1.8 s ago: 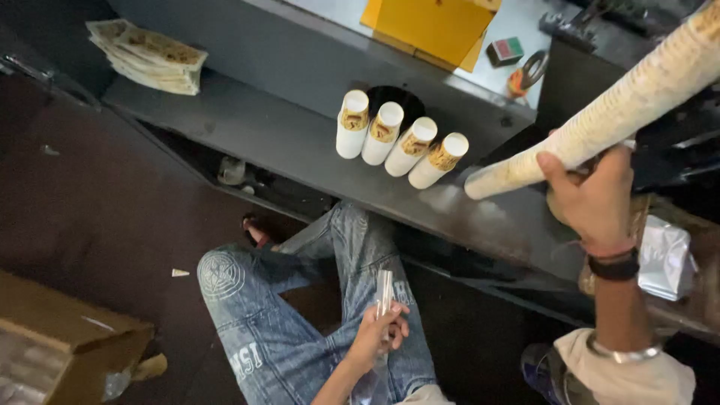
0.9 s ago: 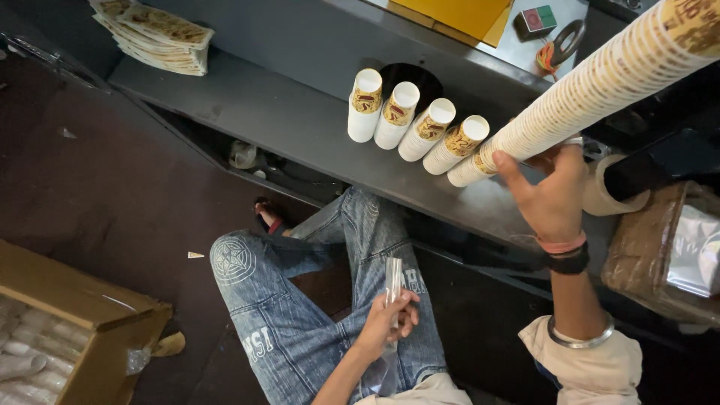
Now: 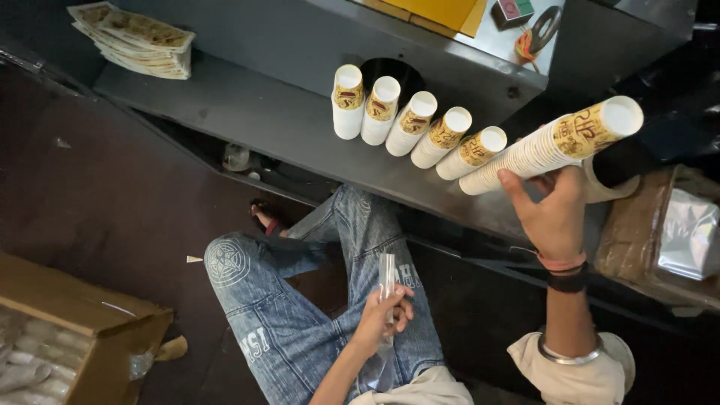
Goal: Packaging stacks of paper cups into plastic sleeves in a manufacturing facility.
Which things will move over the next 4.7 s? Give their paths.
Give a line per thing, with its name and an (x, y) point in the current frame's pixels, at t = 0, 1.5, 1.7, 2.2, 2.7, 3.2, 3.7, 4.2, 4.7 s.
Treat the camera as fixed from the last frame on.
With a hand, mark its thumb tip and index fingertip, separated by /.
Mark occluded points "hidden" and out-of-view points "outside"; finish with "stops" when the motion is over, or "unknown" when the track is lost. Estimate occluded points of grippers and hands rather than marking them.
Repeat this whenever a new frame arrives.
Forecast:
stack of printed paper cups: (551, 146) (531, 186) (531, 187) (530, 196) stops
short stack of printed paper cups: hidden hidden hidden (636, 177) (560, 160) (562, 154) stops
clear plastic sleeve: (387, 295) (389, 293) (388, 294) (388, 293) (371, 293) (389, 289) (355, 288) (331, 293) (331, 286)
left hand: (401, 288)/(409, 296) (403, 286)/(412, 294) (403, 286)/(412, 294) (402, 286)/(411, 294) (367, 281)/(385, 275) (389, 299)/(377, 282) (334, 298)/(342, 303) (347, 303)/(344, 301) (356, 299)/(352, 294)
right hand: (503, 175)/(530, 145) (510, 199)/(543, 172) (520, 198)/(562, 165) (588, 186)/(647, 160) (536, 186)/(565, 162) (396, 294)/(396, 269) (369, 261)/(375, 266) (422, 261)/(424, 261) (570, 144)/(593, 120)

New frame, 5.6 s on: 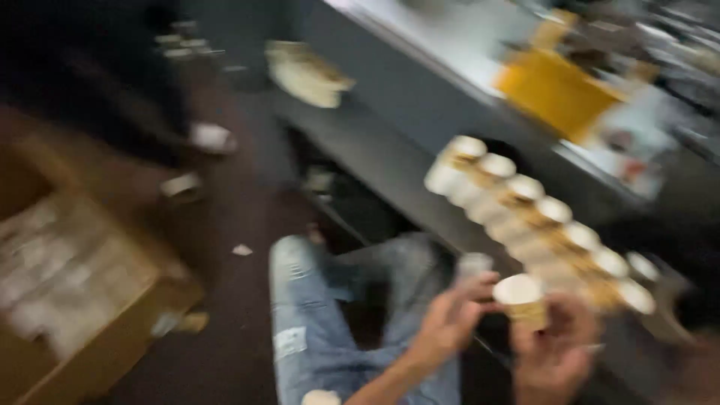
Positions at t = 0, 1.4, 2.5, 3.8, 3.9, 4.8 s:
single printed paper cup: (522, 301) (388, 283) hidden (587, 308) (636, 299) (365, 121)
clear plastic sleeve: (470, 281) (387, 299) (396, 293) (387, 308) (384, 313) (371, 307)
left hand: (477, 305)/(485, 284) (365, 309)/(371, 277) (400, 313)/(395, 281) (404, 326)/(404, 320) (400, 331)/(401, 327) (384, 321)/(387, 320)
right hand: (523, 320)/(557, 304) (398, 301)/(392, 289) (413, 297)/(422, 288) (583, 314)/(605, 302) (632, 304)/(661, 287) (387, 148)/(384, 131)

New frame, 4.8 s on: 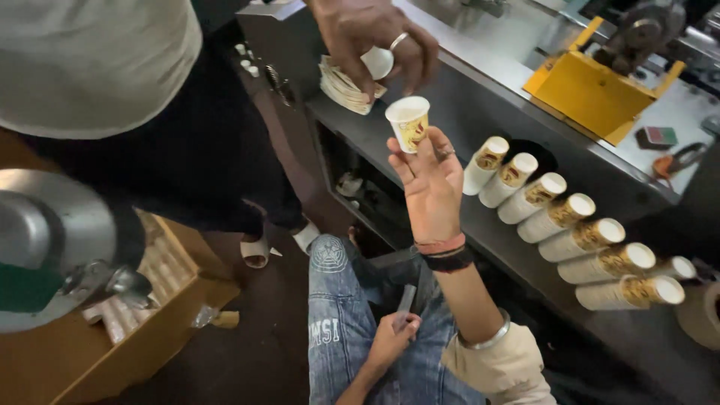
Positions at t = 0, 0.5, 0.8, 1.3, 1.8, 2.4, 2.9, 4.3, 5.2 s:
stack of printed paper cups: (628, 294) (628, 294) (628, 294) (628, 294) (628, 294) (628, 294) (610, 305) hidden hidden
clear plastic sleeve: (404, 308) (396, 304) (447, 309) (434, 313) (433, 305) (511, 375) (552, 305) hidden hidden
left hand: (417, 322)/(420, 322) (415, 321)/(409, 307) (437, 327)/(427, 278) (424, 308)/(431, 322) (439, 307)/(441, 318) (501, 387)/(498, 373) (578, 302)/(580, 301) unknown
right hand: (429, 146)/(426, 132) (422, 191)/(416, 176) (433, 316)/(432, 313) (457, 305)/(454, 306) (478, 296)/(467, 294) (506, 401)/(500, 396) (620, 304)/(625, 300) (406, 314)/(400, 307) (493, 304)/(481, 309)

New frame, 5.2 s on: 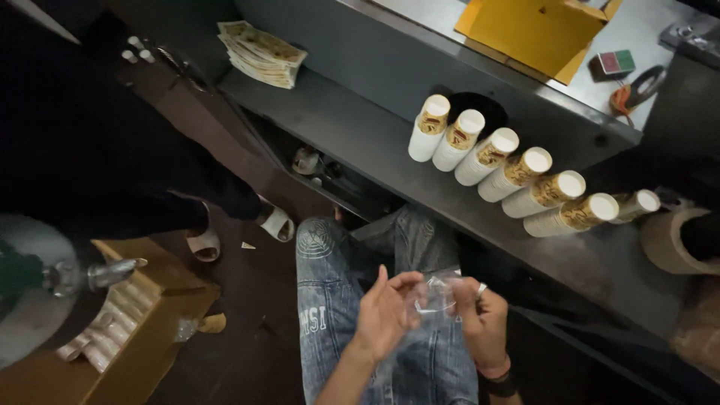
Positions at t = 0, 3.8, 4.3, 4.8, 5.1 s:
stack of printed paper cups: hidden hidden (379, 301) (572, 333) (695, 279)
left hand: (408, 280)/(428, 291) (360, 272)/(374, 264) (291, 254)/(310, 239) (459, 303)/(485, 330) (486, 322)/(503, 324)
right hand: (456, 284)/(446, 290) outside (472, 363)/(458, 313) (484, 332)/(506, 298) (539, 292)/(553, 269)

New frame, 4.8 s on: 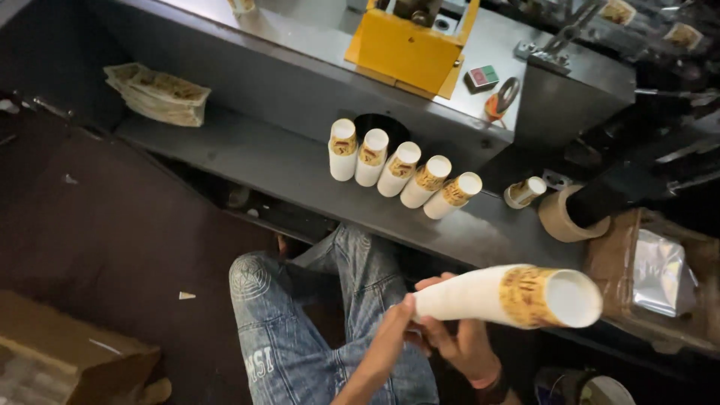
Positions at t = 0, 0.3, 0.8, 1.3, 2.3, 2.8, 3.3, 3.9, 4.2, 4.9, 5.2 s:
short stack of printed paper cups: (524, 192) (524, 192) hidden hidden hidden hidden hidden hidden hidden (555, 191) (512, 193)
stack of printed paper cups: (501, 298) (578, 228) (523, 199) (526, 191) (528, 224) (518, 224) (521, 223) (502, 229) stops
short stack of printed paper cups: hidden hidden hidden hidden hidden hidden hidden (567, 216) (560, 215) (616, 184) (526, 184)
left hand: (403, 295)/(431, 316) (430, 308)/(447, 306) (432, 318)/(435, 311) stops
right hand: (426, 316)/(440, 280) (466, 267)/(474, 244) (476, 224)/(497, 209) (481, 216)/(498, 196) (489, 239)/(515, 233) (478, 242)/(505, 229) (512, 231)/(538, 214) (533, 232)/(573, 203) (528, 231)/(567, 201) (571, 197)/(639, 182) (511, 199)/(533, 175)

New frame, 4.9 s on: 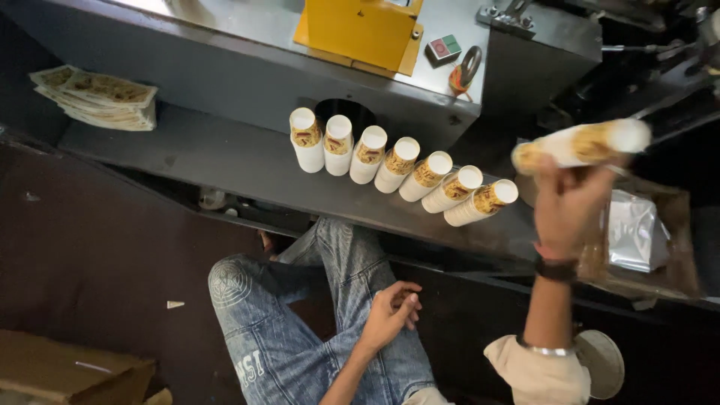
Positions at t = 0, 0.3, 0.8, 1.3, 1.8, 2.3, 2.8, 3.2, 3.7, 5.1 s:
short stack of printed paper cups: (526, 158) (486, 163) (493, 154) stops
stack of printed paper cups: (480, 202) (480, 202) (480, 202) (480, 202) (480, 202) (480, 202) (480, 202) (480, 202) (480, 202) (472, 218)
short stack of printed paper cups: (587, 144) (499, 153) (502, 146) stops
clear plastic sleeve: hidden hidden hidden hidden hidden (664, 237) (419, 282) (378, 309) (312, 335) (461, 236)
left hand: (416, 296)/(421, 290) (416, 294)/(421, 288) (415, 296)/(420, 289) (415, 294)/(420, 288) (413, 292)/(418, 287) (414, 292)/(419, 288) (449, 319)/(420, 268) (369, 311)/(369, 304) (359, 298)/(365, 296) (438, 235)/(445, 240)
right hand: (543, 162)/(610, 140) (486, 170)/(506, 142) (495, 200)/(526, 162) (532, 144)/(577, 116) (607, 212)/(648, 200) (678, 239)/(670, 238) (448, 272)/(446, 264) (397, 282)/(394, 283) (369, 291)/(359, 282) (470, 220)/(471, 211)

